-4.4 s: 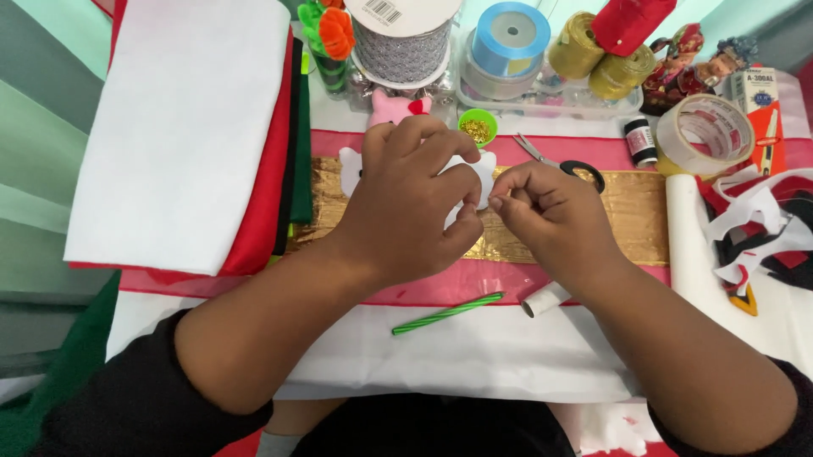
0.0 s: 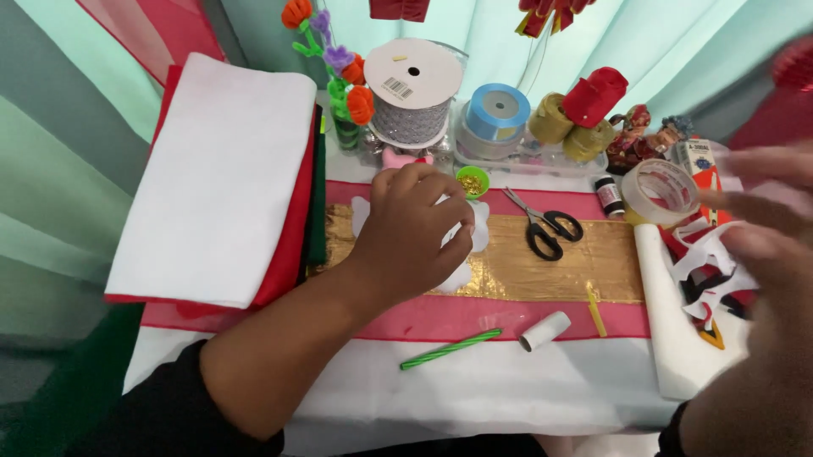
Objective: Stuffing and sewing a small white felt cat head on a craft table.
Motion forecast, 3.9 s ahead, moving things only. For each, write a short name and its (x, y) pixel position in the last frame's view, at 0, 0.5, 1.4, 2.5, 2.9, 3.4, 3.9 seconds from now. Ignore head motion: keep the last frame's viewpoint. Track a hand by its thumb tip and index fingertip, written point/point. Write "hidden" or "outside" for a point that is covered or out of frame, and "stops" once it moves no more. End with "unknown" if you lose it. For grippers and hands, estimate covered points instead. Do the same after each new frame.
needle with white thread: hidden hidden (483, 220) (487, 215) (489, 215) (490, 216) (510, 199)
left hand: (460, 222)/(462, 231) (464, 219)/(463, 212) (466, 219)/(467, 215) (464, 218)/(466, 213) (465, 218)/(466, 213) (464, 219)/(468, 215) (470, 218)/(471, 201)
right hand: (729, 232)/(739, 164) (500, 212)/(478, 188) (504, 221)/(496, 228) (510, 215)/(502, 221) (512, 214)/(506, 217) (511, 213)/(505, 218) (530, 197)/(523, 201)

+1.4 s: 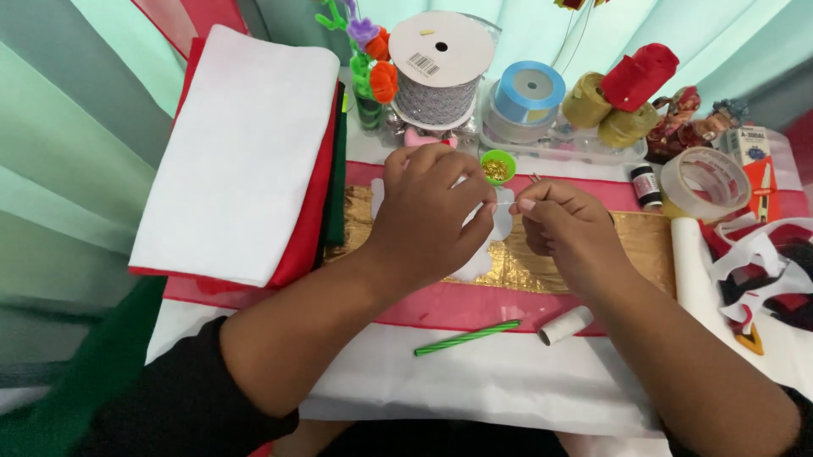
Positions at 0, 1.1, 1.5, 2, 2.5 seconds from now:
needle with white thread: (504, 204) (509, 199) (511, 200) (512, 200) (534, 183)
right hand: (527, 206)/(517, 214) (534, 200)/(524, 206) (536, 199)/(529, 203) (534, 199)/(528, 204) (556, 182)/(549, 186)

